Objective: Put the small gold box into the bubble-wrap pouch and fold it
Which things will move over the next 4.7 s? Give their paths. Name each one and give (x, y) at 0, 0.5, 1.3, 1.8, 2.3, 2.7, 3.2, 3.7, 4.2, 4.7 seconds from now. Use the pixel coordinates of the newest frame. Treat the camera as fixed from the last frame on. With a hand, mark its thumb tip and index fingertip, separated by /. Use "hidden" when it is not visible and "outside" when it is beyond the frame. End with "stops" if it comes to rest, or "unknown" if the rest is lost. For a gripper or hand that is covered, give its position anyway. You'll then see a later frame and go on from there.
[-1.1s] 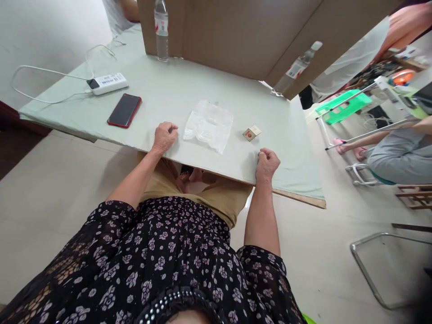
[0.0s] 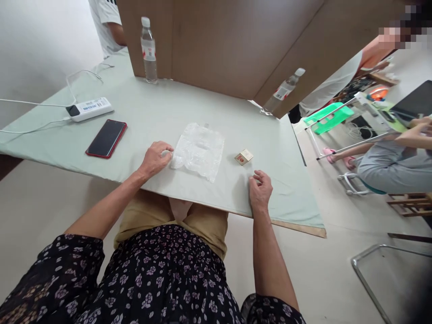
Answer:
small gold box: (244, 157) (245, 156) (203, 149) (203, 150) (203, 148) (203, 148) (205, 148) (204, 150) stops
bubble-wrap pouch: (198, 151) (204, 151) (202, 143) (202, 143) (200, 143) (203, 138) stops
left hand: (168, 154)/(173, 152) (192, 159)/(197, 154) (195, 162)/(201, 142) (188, 155)/(197, 143) (186, 151)/(195, 146) (197, 153)/(198, 146) (201, 146)/(199, 148) stops
right hand: (251, 176)/(254, 171) (242, 162)/(249, 156) (201, 158)/(204, 147) (202, 158)/(204, 147) (203, 175)/(202, 159) (210, 160)/(204, 158) (210, 146)/(210, 150) (209, 148)/(209, 151) (209, 150)/(208, 152) (206, 154)/(205, 153)

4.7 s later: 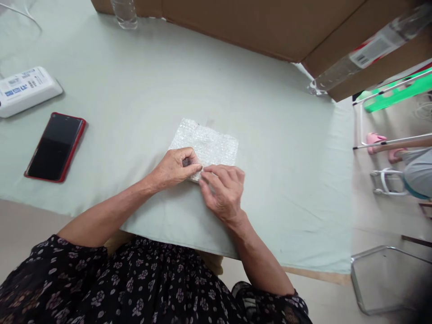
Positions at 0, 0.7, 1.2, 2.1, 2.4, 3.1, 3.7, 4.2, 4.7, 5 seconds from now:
bubble-wrap pouch: (205, 151) (202, 151) (202, 151) (216, 157) (218, 161) (217, 160) (210, 151) (206, 154) (206, 150) (208, 147)
left hand: (201, 167)/(195, 168) (173, 158)/(172, 150) (177, 162)/(164, 162) (196, 176)/(201, 175) (196, 169)/(200, 171) (198, 170)/(202, 172) (205, 170)/(206, 173) (204, 174)/(215, 153) (202, 169)/(202, 170) (204, 169)/(202, 168)
right hand: (203, 179)/(201, 177) (193, 177)/(191, 167) (193, 178)/(190, 169) (199, 180)/(195, 178) (219, 175)/(215, 170) (218, 176)/(234, 160) (211, 170)/(221, 155) (212, 172)/(216, 158) (205, 179)/(210, 154) (205, 185)/(208, 149)

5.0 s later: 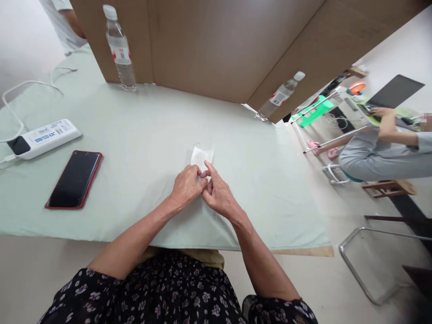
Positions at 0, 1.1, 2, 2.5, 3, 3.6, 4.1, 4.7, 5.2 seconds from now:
bubble-wrap pouch: (202, 162) (203, 169) (203, 169) (206, 173) (203, 184) (200, 189) (202, 176) (199, 177) (197, 180)
left hand: (201, 179)/(200, 178) (200, 183)/(207, 175) (201, 183)/(206, 179) (201, 182)/(203, 182) (198, 182)/(198, 169) (191, 190)/(204, 175) (203, 171)/(195, 181) (198, 181)/(194, 164) (196, 182)/(195, 164)
right hand: (205, 190)/(203, 162) (206, 170)/(200, 174) (199, 155)/(207, 159) (206, 161)/(205, 163) (207, 187)/(200, 186) (206, 195)/(198, 185) (206, 179)/(203, 161) (201, 180)/(202, 165) (201, 167)/(199, 167)

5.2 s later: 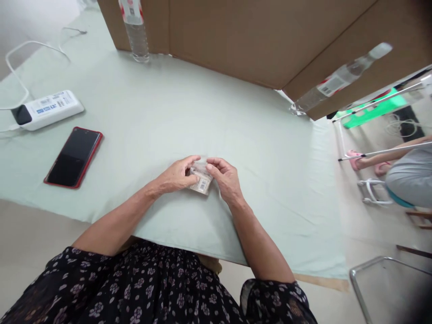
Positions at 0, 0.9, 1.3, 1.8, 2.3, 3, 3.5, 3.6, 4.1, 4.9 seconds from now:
small gold box: (200, 183) (199, 177) (199, 176) (196, 174) (195, 172) stops
bubble-wrap pouch: (200, 177) (198, 174) (198, 174) (196, 173) (195, 171) stops
left hand: (199, 179)/(203, 157) (196, 170)/(200, 157) (196, 169)/(201, 166) (195, 165)/(200, 166) (193, 162)/(199, 163) (192, 167)/(197, 154) (190, 167)/(197, 153) (191, 168)/(197, 154) (190, 168)/(196, 155) (186, 180)/(197, 151)
right hand: (206, 164)/(206, 162) (203, 162)/(203, 164) (205, 164)/(203, 165) (201, 172)/(197, 171) (194, 177)/(196, 171) (194, 177)/(193, 168) (193, 176)/(192, 164) (193, 176)/(191, 164) (193, 178)/(194, 171) (193, 182)/(207, 146)

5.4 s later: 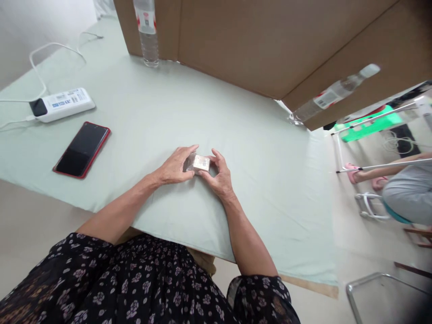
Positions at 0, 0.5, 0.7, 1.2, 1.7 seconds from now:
small gold box: (201, 164) (200, 164) (198, 164) (201, 164) (197, 180)
bubble-wrap pouch: (200, 164) (200, 164) (198, 164) (201, 163) (199, 174)
left hand: (192, 172)/(199, 147) (190, 172)/(200, 147) (193, 172)/(199, 146) (197, 171)/(201, 148) (200, 168)/(200, 154)
right hand: (198, 171)/(211, 148) (204, 170)/(206, 156) (205, 167)/(203, 162) (207, 154)/(204, 156) (214, 129)/(211, 133)

